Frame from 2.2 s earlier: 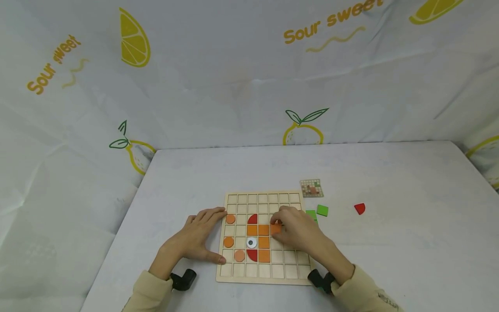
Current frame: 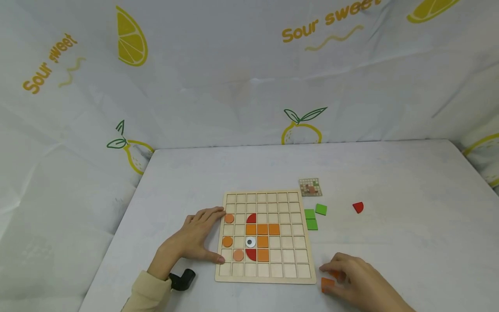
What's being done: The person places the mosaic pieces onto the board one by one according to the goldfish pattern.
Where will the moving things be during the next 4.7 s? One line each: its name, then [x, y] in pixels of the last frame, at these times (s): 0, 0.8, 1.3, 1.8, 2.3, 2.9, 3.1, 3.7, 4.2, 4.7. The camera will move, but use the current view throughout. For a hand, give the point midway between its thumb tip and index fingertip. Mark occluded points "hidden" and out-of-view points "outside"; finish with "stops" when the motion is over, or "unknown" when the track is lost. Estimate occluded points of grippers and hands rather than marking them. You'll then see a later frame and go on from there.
orange square tile: [328, 285] [328, 279] [308, 258] [281, 247] [275, 242] stops
right hand: [328, 283] [329, 283] [309, 262] [283, 249] [277, 244] [277, 244] [281, 245] [312, 259] [334, 270] [339, 276]

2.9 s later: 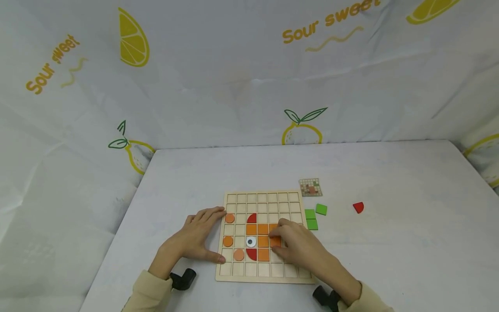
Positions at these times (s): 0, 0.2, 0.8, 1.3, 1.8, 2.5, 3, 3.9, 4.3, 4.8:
orange square tile: [334, 271] [334, 271] [334, 271] [334, 271] [336, 270] [326, 261] [299, 253] [276, 255] stops
right hand: [277, 244] [281, 245] [312, 259] [334, 270] [339, 276] [327, 266] [300, 259] [277, 259] [277, 260] [293, 244]

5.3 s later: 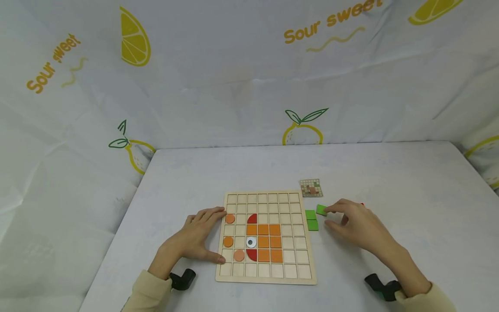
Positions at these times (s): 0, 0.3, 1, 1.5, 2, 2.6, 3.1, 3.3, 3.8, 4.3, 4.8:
red quarter-circle tile: [362, 205] [362, 205] [362, 211] [356, 215] [335, 225] [302, 252] [291, 258] stops
right hand: [331, 222] [349, 214] [365, 216] [359, 220] [336, 231] [303, 259] [293, 265] [292, 265] [294, 263] [291, 258] [295, 252]

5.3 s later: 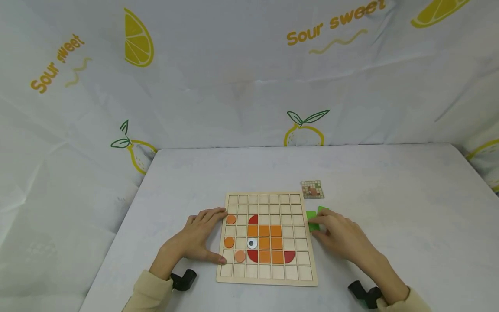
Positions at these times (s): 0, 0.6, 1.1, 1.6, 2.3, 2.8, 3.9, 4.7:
green square tile: [313, 227] [314, 228] [313, 222] [293, 215] [287, 218] stops
right hand: [316, 231] [317, 234] [315, 227] [295, 221] [290, 222] [302, 215] [314, 220] [310, 217]

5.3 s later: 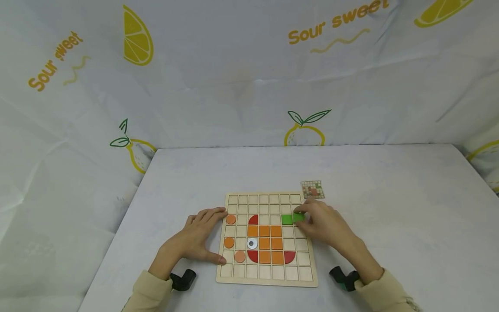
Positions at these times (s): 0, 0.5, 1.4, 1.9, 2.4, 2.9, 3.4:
green square tile: [325, 211] [325, 211] [325, 211] [326, 212] [318, 207] [294, 206] [286, 208]
right hand: [302, 221] [303, 222] [318, 216] [329, 215] [320, 211] [297, 209] [289, 210]

